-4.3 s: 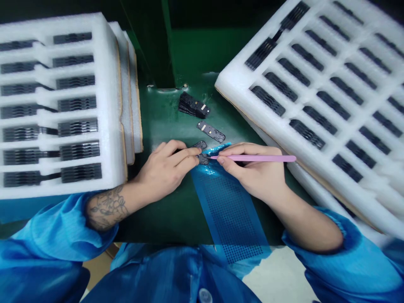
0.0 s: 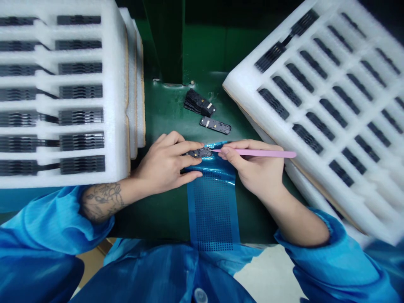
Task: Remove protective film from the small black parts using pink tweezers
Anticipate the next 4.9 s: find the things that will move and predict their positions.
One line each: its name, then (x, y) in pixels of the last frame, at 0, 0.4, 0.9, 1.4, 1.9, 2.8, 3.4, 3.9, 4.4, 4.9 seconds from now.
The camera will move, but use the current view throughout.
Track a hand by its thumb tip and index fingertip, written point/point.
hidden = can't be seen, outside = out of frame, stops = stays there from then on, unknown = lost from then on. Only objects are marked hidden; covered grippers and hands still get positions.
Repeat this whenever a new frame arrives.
pink tweezers: (254, 152) (256, 153) (227, 169) (259, 159) (242, 165) (241, 163) (253, 151) stops
small flat black part: (200, 153) (200, 153) (199, 154) (216, 124) stops
right hand: (222, 149)/(223, 148) (223, 149)/(225, 150) (216, 165)/(207, 162) (237, 151)/(232, 129) (217, 176)/(219, 162) (211, 166)/(212, 164) (223, 149)/(226, 150) stops

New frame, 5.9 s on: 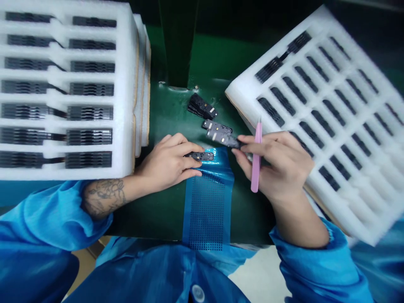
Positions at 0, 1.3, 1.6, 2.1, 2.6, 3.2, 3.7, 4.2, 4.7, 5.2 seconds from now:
pink tweezers: (257, 155) (224, 150) (224, 152) (232, 154) (234, 139) (223, 148) (223, 147) (234, 149) (236, 126) (265, 161)
small flat black part: (223, 138) (201, 135) (202, 137) (213, 128) (204, 134) (204, 134) (201, 137) (206, 142) (213, 123) (216, 126)
right hand: (235, 151)/(237, 150) (215, 150)/(212, 150) (218, 146)/(213, 152) (222, 151)/(220, 155) (228, 139)/(224, 145) (212, 145)/(213, 151) (213, 145)/(216, 149) (223, 146)/(226, 154) (234, 120)/(226, 129) (246, 168)/(224, 162)

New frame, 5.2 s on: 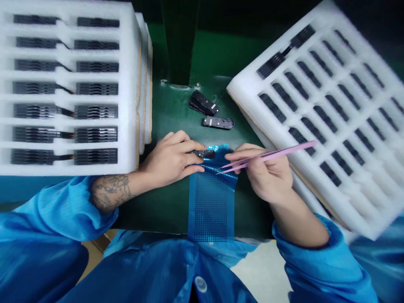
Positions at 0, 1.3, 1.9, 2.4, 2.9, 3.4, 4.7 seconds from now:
pink tweezers: (266, 157) (248, 155) (256, 147) (254, 146) (267, 150) (239, 156) (237, 194)
blue film sheet with dots: (212, 194) (209, 193) (211, 193) (211, 194) (211, 194) (210, 196) (208, 206)
small flat black part: (203, 154) (205, 155) (205, 154) (205, 154) (205, 154) (209, 148) (185, 190)
left hand: (204, 169)/(204, 161) (205, 169)/(205, 161) (205, 168)/(204, 160) (204, 168)/(205, 160) (205, 168)/(205, 161) (204, 166)/(203, 156) (170, 213)/(170, 188)
right hand: (247, 163)/(226, 158) (218, 161)/(222, 159) (226, 143)/(228, 146) (223, 144)/(226, 145) (243, 142)/(238, 148) (227, 150)/(222, 150) (206, 189)/(220, 198)

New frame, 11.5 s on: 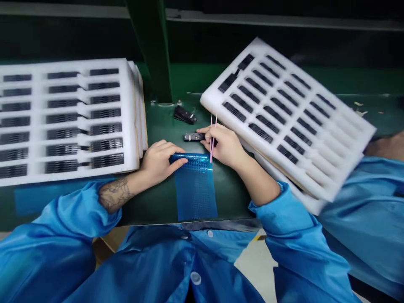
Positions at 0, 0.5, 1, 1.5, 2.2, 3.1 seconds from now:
pink tweezers: (213, 139) (229, 147) (219, 153) (224, 149) (221, 146) (217, 153)
small flat black part: hidden hidden hidden hidden (202, 143) (192, 144)
right hand: (205, 141)/(210, 146) (231, 143)/(206, 139) (199, 161)/(197, 152) (204, 157)/(205, 149) (209, 151)/(204, 140) (197, 159)/(196, 153)

